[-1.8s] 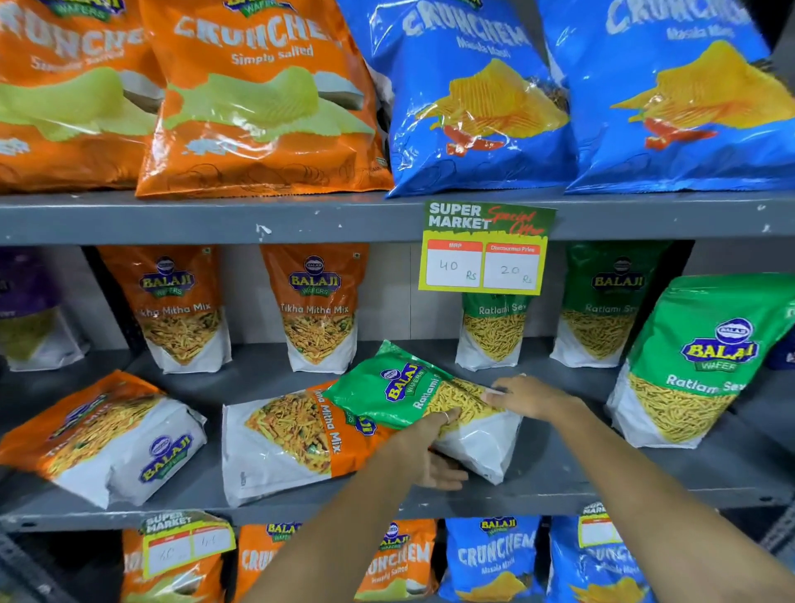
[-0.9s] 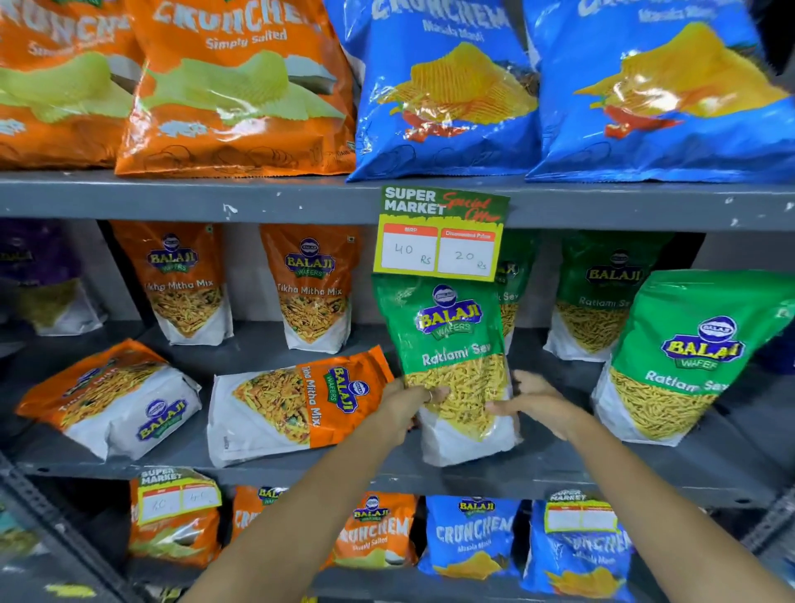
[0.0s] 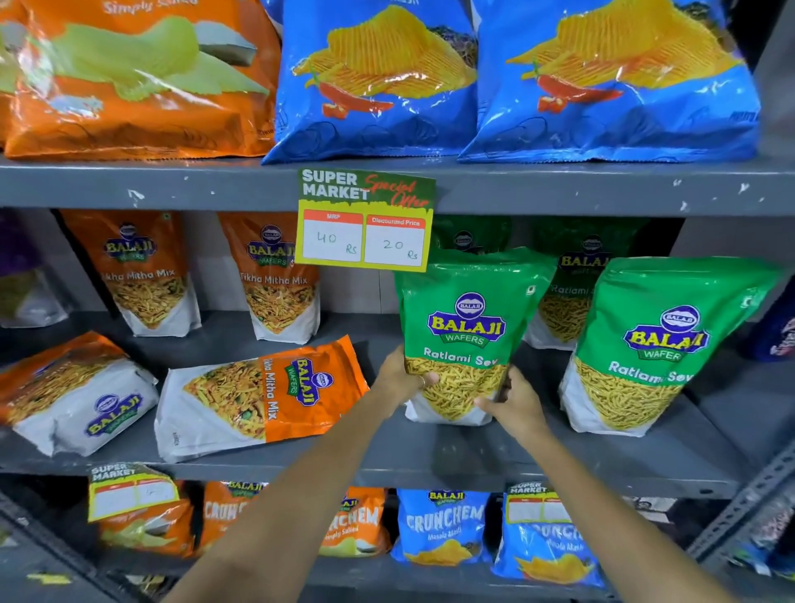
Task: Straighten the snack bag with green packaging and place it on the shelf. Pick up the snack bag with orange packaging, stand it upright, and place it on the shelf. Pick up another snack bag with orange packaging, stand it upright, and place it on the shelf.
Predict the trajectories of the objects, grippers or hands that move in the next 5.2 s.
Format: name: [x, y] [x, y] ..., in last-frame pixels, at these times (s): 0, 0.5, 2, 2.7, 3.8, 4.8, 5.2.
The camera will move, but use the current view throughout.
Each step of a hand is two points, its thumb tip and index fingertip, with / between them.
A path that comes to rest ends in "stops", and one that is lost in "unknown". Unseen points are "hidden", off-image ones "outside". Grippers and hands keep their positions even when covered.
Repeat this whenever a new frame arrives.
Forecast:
orange Tikha Mitha Mix snack bag: [258, 398] [258, 398] [268, 348] [253, 323] [238, 328] stops
orange Tikha Mitha Mix snack bag: [72, 393] [72, 393] [72, 393] [72, 393] [74, 390] [48, 341] [76, 329]
left hand: [436, 382]/[423, 355] [326, 364]/[327, 343] [214, 394]/[218, 386] [221, 382]/[214, 365] [42, 385]/[39, 393] [24, 397]/outside [42, 379]/[15, 351]
right hand: [473, 403]/[489, 372] [443, 404]/[444, 390] [245, 397]/[265, 375] [255, 372]/[278, 340] [116, 346]/[112, 335] [90, 394]/[91, 380] [111, 385]/[110, 369]

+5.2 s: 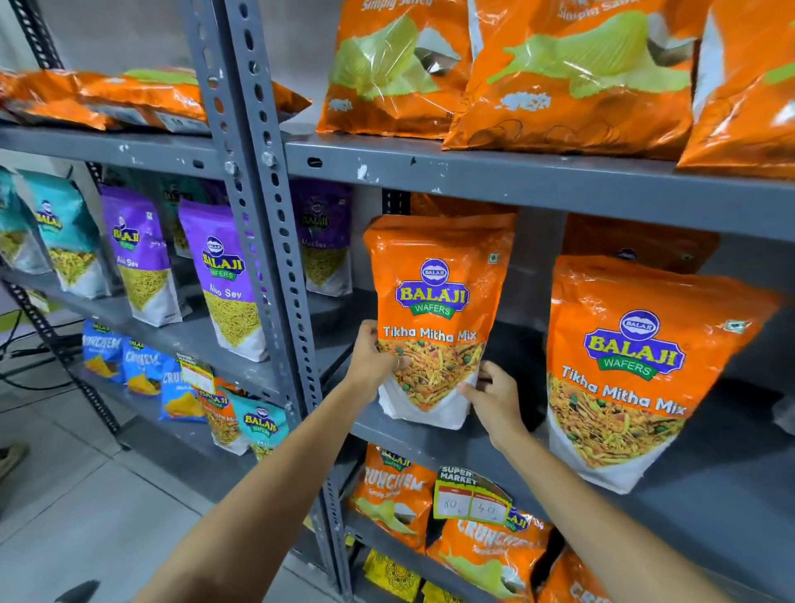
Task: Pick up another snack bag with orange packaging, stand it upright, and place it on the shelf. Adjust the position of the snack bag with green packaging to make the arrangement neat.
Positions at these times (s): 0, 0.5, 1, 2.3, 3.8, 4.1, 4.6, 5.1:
orange Tikha Mitha Mix snack bag: [634, 369] [634, 369] [634, 369] [624, 373] [610, 359] stops
left hand: [406, 362]/[390, 330] [403, 275]/[398, 266] [398, 335]/[400, 330] [551, 424]/[544, 411] [753, 508]/[737, 486] outside outside outside
right hand: [459, 384]/[460, 369] [457, 324]/[468, 314] [441, 376]/[457, 363] [641, 440]/[658, 438] outside outside outside outside

